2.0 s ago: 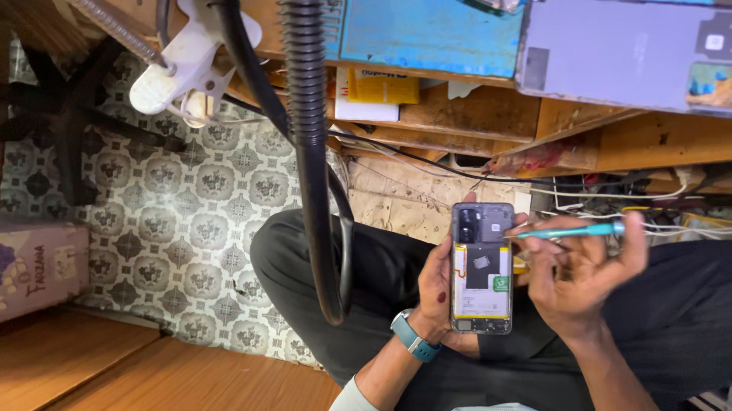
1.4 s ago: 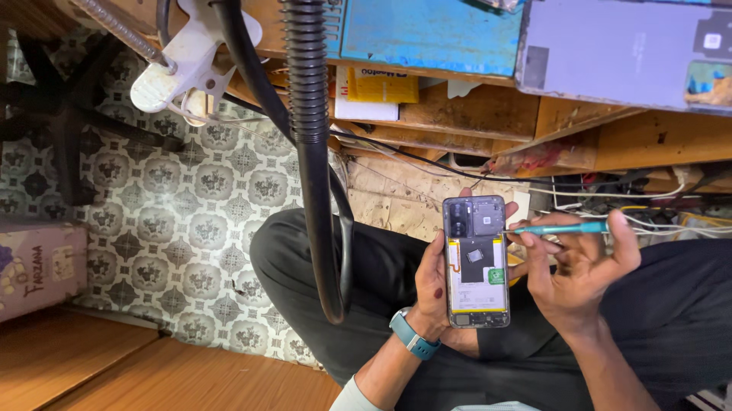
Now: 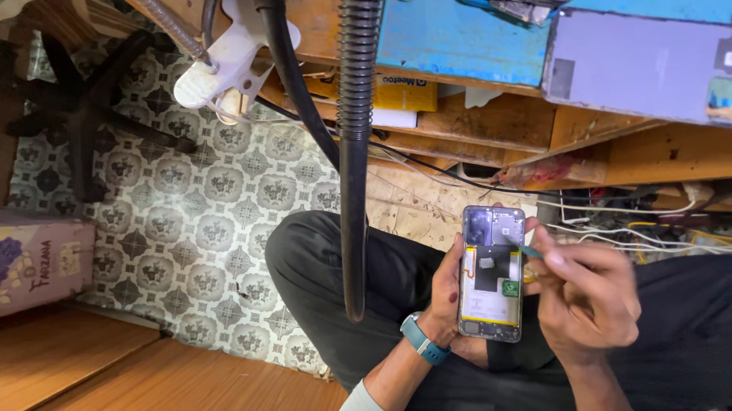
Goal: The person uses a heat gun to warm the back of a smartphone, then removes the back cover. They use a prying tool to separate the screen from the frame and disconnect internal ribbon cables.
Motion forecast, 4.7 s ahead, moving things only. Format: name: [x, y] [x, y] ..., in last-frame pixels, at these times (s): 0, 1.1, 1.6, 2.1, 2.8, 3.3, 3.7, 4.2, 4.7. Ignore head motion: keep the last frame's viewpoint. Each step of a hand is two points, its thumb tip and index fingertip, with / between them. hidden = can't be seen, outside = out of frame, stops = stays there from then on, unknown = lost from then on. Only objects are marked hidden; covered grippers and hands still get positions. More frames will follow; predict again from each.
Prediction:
opened smartphone: [492, 273] [496, 275] [500, 277] [499, 275] [501, 278] [503, 280] [503, 280] [499, 260] [497, 274]
teal precision screwdriver: [532, 252] [551, 244] [600, 242] [568, 260] [618, 253] [617, 233] [607, 235] [553, 222] [553, 229]
left hand: [460, 230]/[512, 211] [464, 238]/[508, 222] [467, 237]/[511, 212] [485, 252]/[516, 211] [486, 260]/[521, 215] [470, 237]/[517, 212] [471, 241]/[514, 225] [467, 229]/[506, 233] [472, 233]/[507, 231]
right hand: [546, 256]/[557, 245] [556, 249]/[580, 233] [566, 253]/[664, 218] [536, 269]/[608, 241] [580, 263]/[604, 228] [590, 245]/[695, 237] [581, 244]/[675, 234] [550, 233]/[558, 216] [546, 233]/[563, 219]

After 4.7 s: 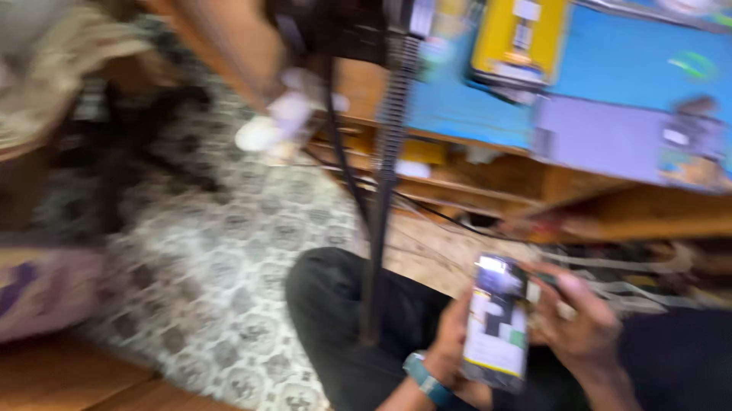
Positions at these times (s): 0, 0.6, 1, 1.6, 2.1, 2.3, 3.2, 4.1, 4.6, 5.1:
teal precision screwdriver: [547, 280] [576, 286] [562, 282] [564, 281] [568, 280] [572, 282] [561, 317] [614, 328] [622, 319] [526, 316]
left hand: [472, 282]/[506, 282] [478, 287]/[521, 271] [473, 281]/[520, 261] [478, 281]/[525, 264] [477, 286]/[519, 270] [476, 285]/[515, 269] [472, 286]/[512, 276] [466, 280]/[507, 254] stops
right hand: [541, 284]/[554, 270] [577, 290]/[611, 278] [572, 284]/[589, 269] [573, 285]/[588, 273] [559, 288]/[599, 272] [564, 288]/[610, 273] [505, 325]/[542, 290] [579, 334]/[706, 336] [591, 326]/[695, 318] [522, 331]/[532, 304]

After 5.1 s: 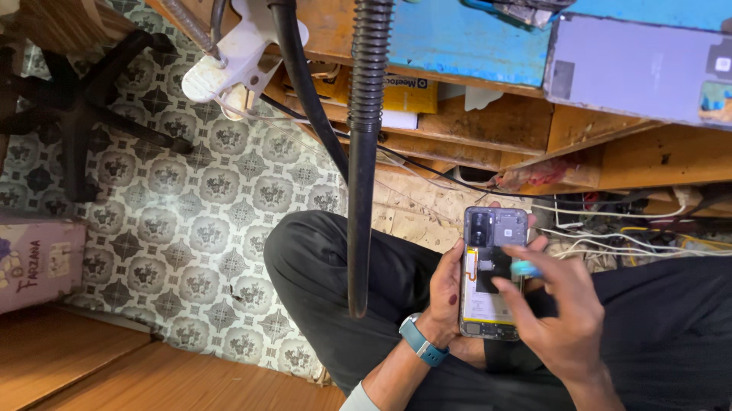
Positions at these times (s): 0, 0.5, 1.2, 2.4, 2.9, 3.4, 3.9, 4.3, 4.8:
opened smartphone: [494, 273] [493, 274] [497, 275] [475, 232] [468, 231] stops
teal precision screwdriver: [523, 268] [542, 279] [566, 264] [565, 287] [545, 289] [572, 291] [534, 305] [527, 299] [525, 301]
small square magnet: [486, 265] [518, 249] [532, 231] [476, 218] [471, 219] [470, 218] [470, 220] [471, 220] [467, 215]
left hand: [462, 234]/[507, 206] [465, 238]/[500, 217] [467, 241]/[503, 219] [432, 205]/[490, 177] [423, 209]/[484, 177] [424, 209]/[486, 184] [424, 211]/[484, 177] stops
right hand: [517, 283]/[529, 257] [534, 260]/[588, 239] [546, 246]/[612, 219] [544, 289]/[629, 281] [528, 285]/[586, 287] [552, 286]/[619, 289] [522, 299]/[583, 308] [519, 304]/[563, 305] [530, 303]/[561, 307]

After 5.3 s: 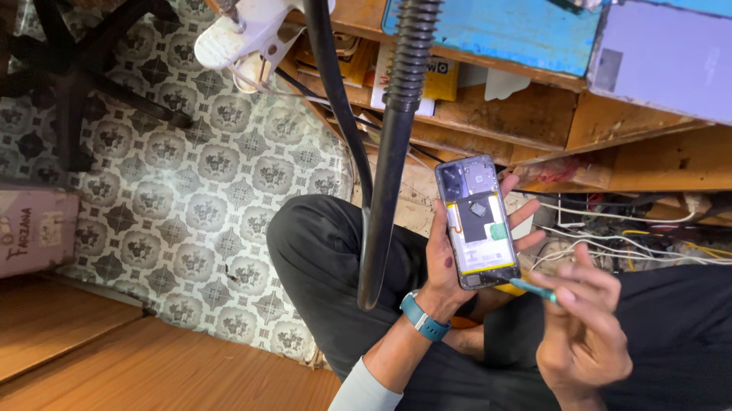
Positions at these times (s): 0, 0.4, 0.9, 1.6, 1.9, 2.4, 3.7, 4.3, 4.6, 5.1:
teal precision screwdriver: [532, 289] [531, 289] [529, 289] [559, 277] [598, 276] [580, 280] [544, 290] [544, 292] [548, 294] [587, 281]
left hand: [431, 199]/[496, 169] [434, 199]/[498, 171] [439, 199]/[505, 174] [439, 199]/[503, 170] [440, 200]/[506, 172] [440, 199]/[505, 171] [440, 200]/[504, 174] [441, 198]/[512, 181] [442, 201]/[508, 174] [441, 201]/[507, 176]
right hand: [539, 294]/[565, 292] [536, 293]/[559, 289] [527, 291]/[550, 286] [537, 289]/[606, 270] [557, 282]/[660, 277] [551, 280]/[638, 282] [548, 293]/[576, 289] [544, 295]/[578, 291] [550, 292]/[588, 291] [553, 288]/[642, 280]

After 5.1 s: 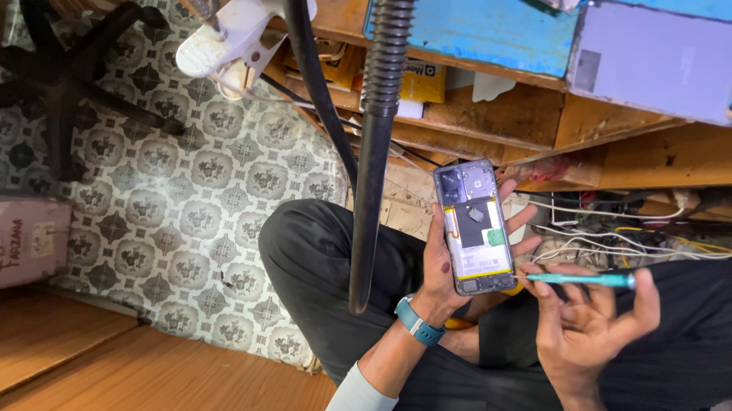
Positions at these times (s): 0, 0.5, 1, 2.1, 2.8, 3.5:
teal precision screwdriver: [576, 279] [571, 286] [533, 299] [536, 287] [540, 293] [543, 297]
right hand: [544, 286]/[629, 277] [545, 287]/[629, 284] [533, 301]/[565, 308] [543, 293]/[567, 289] [543, 294]/[578, 289] [545, 291]/[580, 288]

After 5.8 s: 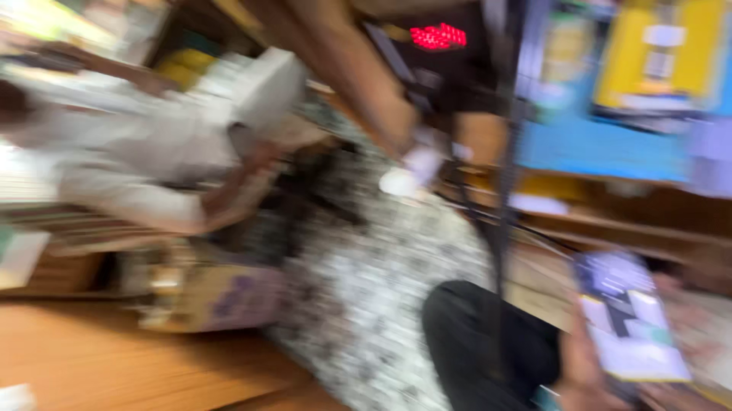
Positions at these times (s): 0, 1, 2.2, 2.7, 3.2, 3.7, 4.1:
opened smartphone: [629, 325] [651, 329] [654, 326] [655, 326] [669, 332] [656, 327] [656, 327]
teal precision screwdriver: hidden outside outside outside [700, 325] outside outside
small square magnet: hidden [650, 313] [653, 310] [655, 310] [671, 317] [715, 404] outside
left hand: [567, 289]/[624, 280] [587, 296]/[673, 272] [590, 294]/[678, 273] [592, 296]/[674, 268] [607, 298]/[694, 280] [584, 297]/[672, 269] [587, 296]/[672, 267]
right hand: [644, 381]/[677, 382] outside outside outside [686, 341]/[691, 305] outside outside

